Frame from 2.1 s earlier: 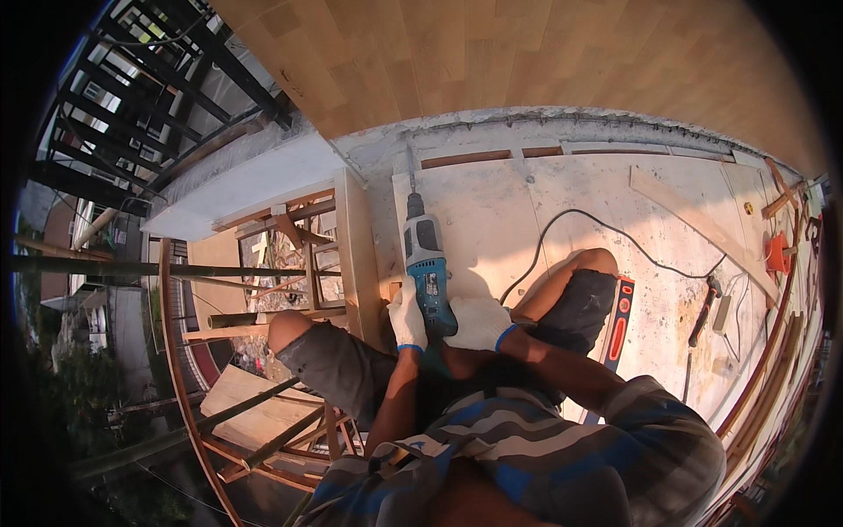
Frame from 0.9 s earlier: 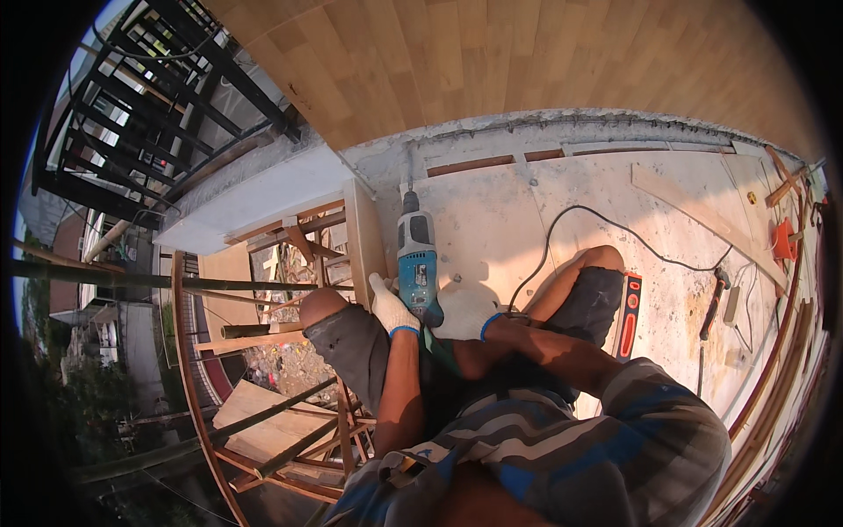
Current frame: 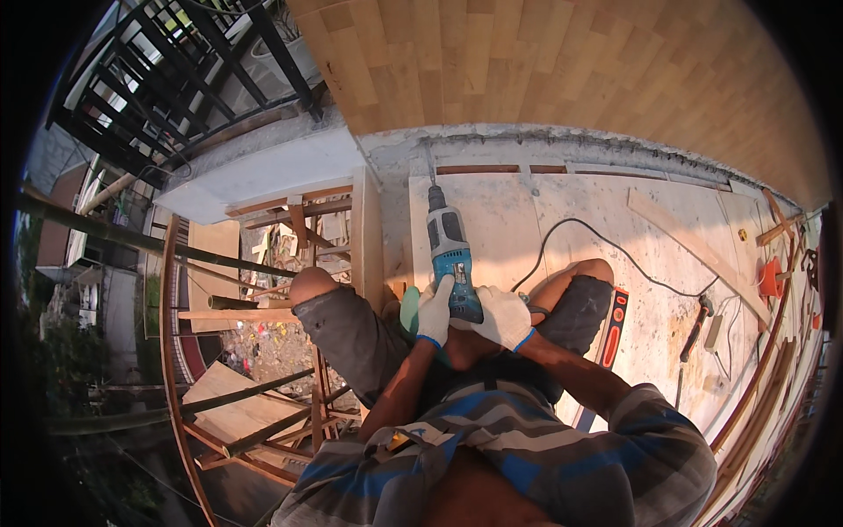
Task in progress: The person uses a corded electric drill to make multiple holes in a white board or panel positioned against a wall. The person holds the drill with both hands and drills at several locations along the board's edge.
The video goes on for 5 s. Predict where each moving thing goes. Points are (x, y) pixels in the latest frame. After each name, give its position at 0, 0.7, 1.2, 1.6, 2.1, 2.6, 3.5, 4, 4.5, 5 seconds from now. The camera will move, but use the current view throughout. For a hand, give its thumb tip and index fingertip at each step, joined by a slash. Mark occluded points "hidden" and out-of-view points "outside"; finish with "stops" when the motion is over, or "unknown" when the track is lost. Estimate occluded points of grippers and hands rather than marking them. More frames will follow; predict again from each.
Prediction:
teal corded hammer drill: (450, 254) (453, 241) (460, 232) (462, 257) (455, 240) (435, 207) (437, 269) (430, 259) (430, 241) (438, 262)
left hand: (446, 278)/(453, 277) (451, 261)/(455, 266) (454, 233)/(464, 241) (463, 263)/(471, 269) (453, 246)/(461, 254) (398, 206)/(422, 211) (426, 281)/(426, 280) (399, 277)/(412, 277) (403, 253)/(415, 253) (431, 287)/(437, 286)
right hand: (470, 315)/(476, 293) (481, 300)/(485, 278) (490, 297)/(497, 273) (491, 323)/(492, 289) (481, 311)/(485, 277) (443, 266)/(459, 252) (453, 330)/(461, 314) (452, 316)/(458, 304) (440, 303)/(448, 284) (464, 330)/(469, 303)

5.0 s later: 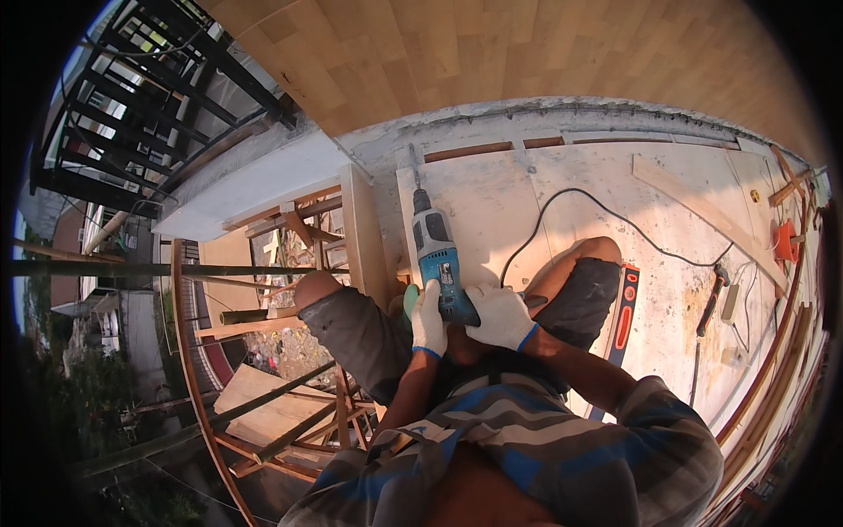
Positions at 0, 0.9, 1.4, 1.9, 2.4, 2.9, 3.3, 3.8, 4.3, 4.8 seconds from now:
teal corded hammer drill: (436, 257) (447, 190) (433, 190) (437, 208) (428, 237) (428, 250) (428, 253) (432, 252) (473, 193) (509, 198)
left hand: (431, 283)/(439, 280) (491, 189)/(477, 214) (468, 185)/(454, 211) (462, 215)/(455, 234) (426, 267)/(433, 263) (403, 283)/(407, 272) (403, 287)/(411, 279) (411, 282)/(420, 274) (552, 212)/(532, 213) (579, 216)/(566, 209)
right hand: (469, 325)/(472, 296) (468, 263)/(469, 253) (439, 270)/(446, 262) (446, 283)/(451, 265) (438, 311)/(453, 292) (443, 315)/(459, 301) (441, 316)/(457, 304) (450, 315)/(465, 305) (501, 242)/(480, 245) (554, 229)/(528, 224)

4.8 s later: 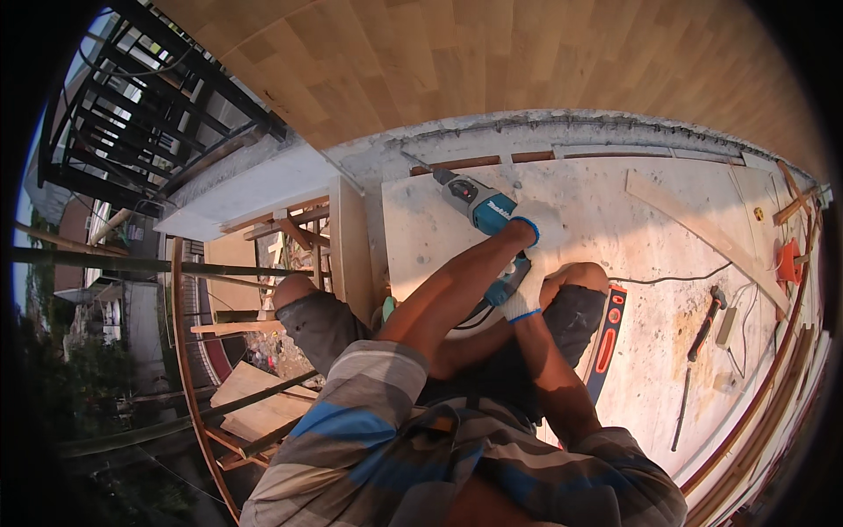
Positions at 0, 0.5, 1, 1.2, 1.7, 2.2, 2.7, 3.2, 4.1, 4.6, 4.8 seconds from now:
teal corded hammer drill: (491, 213) (487, 221) (441, 203) (419, 242) (420, 258) (416, 258) (418, 265) (412, 263) (438, 256) stops
left hand: (564, 234)/(552, 226) (555, 245)/(542, 240) (484, 216)/(480, 210) (410, 264)/(406, 253) (400, 283)/(413, 278) (396, 283)/(411, 278) (407, 289)/(411, 285) (402, 286)/(410, 287) (426, 290)/(431, 289) (430, 287)/(449, 279) (423, 284)/(431, 281)
right hand: (535, 247)/(509, 241) (527, 262)/(504, 251) (463, 265)/(466, 261) (441, 301)/(453, 283) (438, 318)/(451, 306) (431, 318)/(443, 308) (432, 324)/(445, 318) (421, 324)/(428, 303) (460, 319)/(466, 297) (464, 303)/(466, 289) (463, 307)/(468, 294)

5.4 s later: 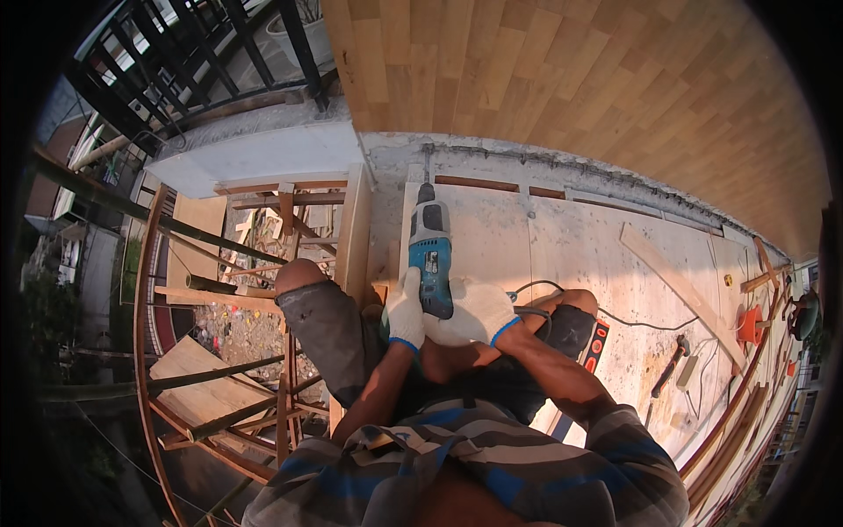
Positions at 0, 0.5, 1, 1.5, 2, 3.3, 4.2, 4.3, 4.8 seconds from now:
teal corded hammer drill: (429, 249) (416, 242) (406, 245) (406, 238) (429, 182) (361, 247) (375, 253) (388, 248) (431, 254)
left hand: (410, 270)/(422, 269) (396, 249)/(399, 250) (389, 248)/(399, 247) (385, 237)/(394, 238) (430, 114)/(422, 136) (296, 246)/(320, 253) (327, 242)/(350, 249) (358, 230)/(382, 239) (437, 262)/(442, 268)
right hand: (436, 315)/(448, 301) (417, 310)/(428, 308) (404, 308)/(419, 303) (396, 301)/(412, 291) (404, 237)/(411, 239) (339, 309)/(364, 293) (368, 316)/(388, 292) (382, 312)/(399, 294) (422, 318)/(442, 293)

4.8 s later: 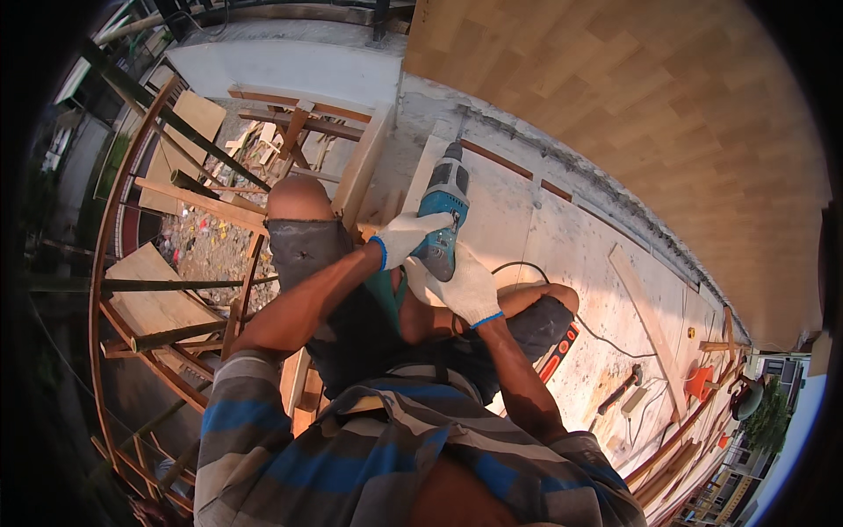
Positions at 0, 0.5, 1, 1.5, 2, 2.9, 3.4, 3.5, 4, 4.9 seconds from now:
teal corded hammer drill: (444, 207) (474, 157) (491, 127) (493, 120) (506, 132) (504, 131) (501, 125) (502, 124) (471, 162) (427, 194)
left hand: (448, 216)/(446, 225) (528, 160)/(515, 163) (568, 98)/(544, 118) (578, 101)/(559, 118) (594, 120)/(569, 140) (583, 118)/(565, 135) (589, 111)/(564, 140) (589, 111)/(564, 141) (487, 157)/(489, 178) (359, 173)/(401, 191)
right hand: (420, 266)/(443, 248) (458, 220)/(467, 222) (509, 157)/(509, 165) (520, 160)/(523, 170) (532, 173)/(527, 183) (525, 165)/(523, 181) (520, 171)/(519, 177) (522, 170)/(520, 176) (449, 222)/(454, 220) (402, 249)/(416, 234)

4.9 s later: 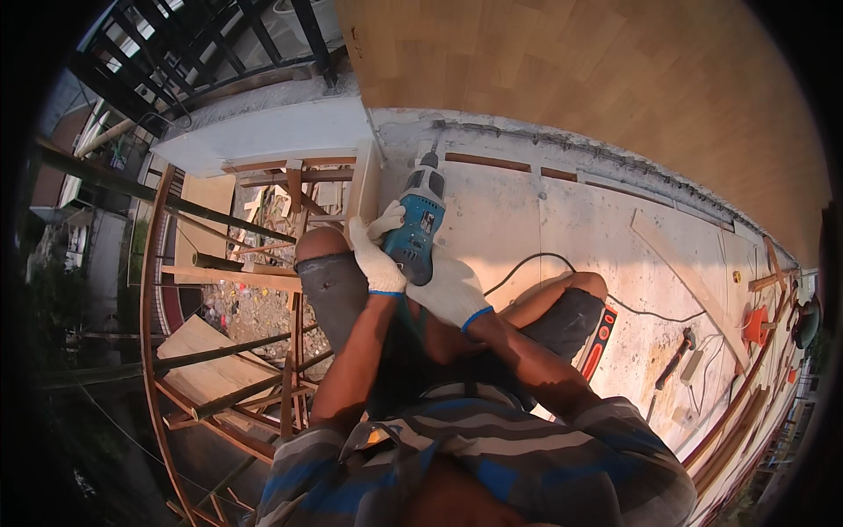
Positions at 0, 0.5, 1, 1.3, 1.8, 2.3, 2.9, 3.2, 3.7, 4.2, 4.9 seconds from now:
teal corded hammer drill: (419, 219) (380, 171) (421, 153) (461, 157) (519, 169) (455, 204) (476, 192) (487, 159) (506, 195) (530, 215) (497, 182)
left hand: (350, 218)/(395, 223) (311, 132)/(341, 160) (399, 95)/(404, 134) (490, 90)/(477, 134) (598, 191)/(583, 181) (437, 198)/(447, 201) (469, 181)/(467, 182) (537, 135)/(522, 161) (573, 203)/(562, 190) (519, 189)/(529, 209) (466, 164)/(501, 168)
right hand: (408, 279)/(421, 259) (345, 229)/(361, 223) (377, 212)/(388, 209) (440, 192)/(440, 200) (526, 196)/(519, 199) (449, 268)/(453, 259) (483, 248)/(488, 242) (495, 217)/(498, 219) (524, 230)/(515, 222) (539, 252)/(527, 246) (496, 235)/(497, 239)

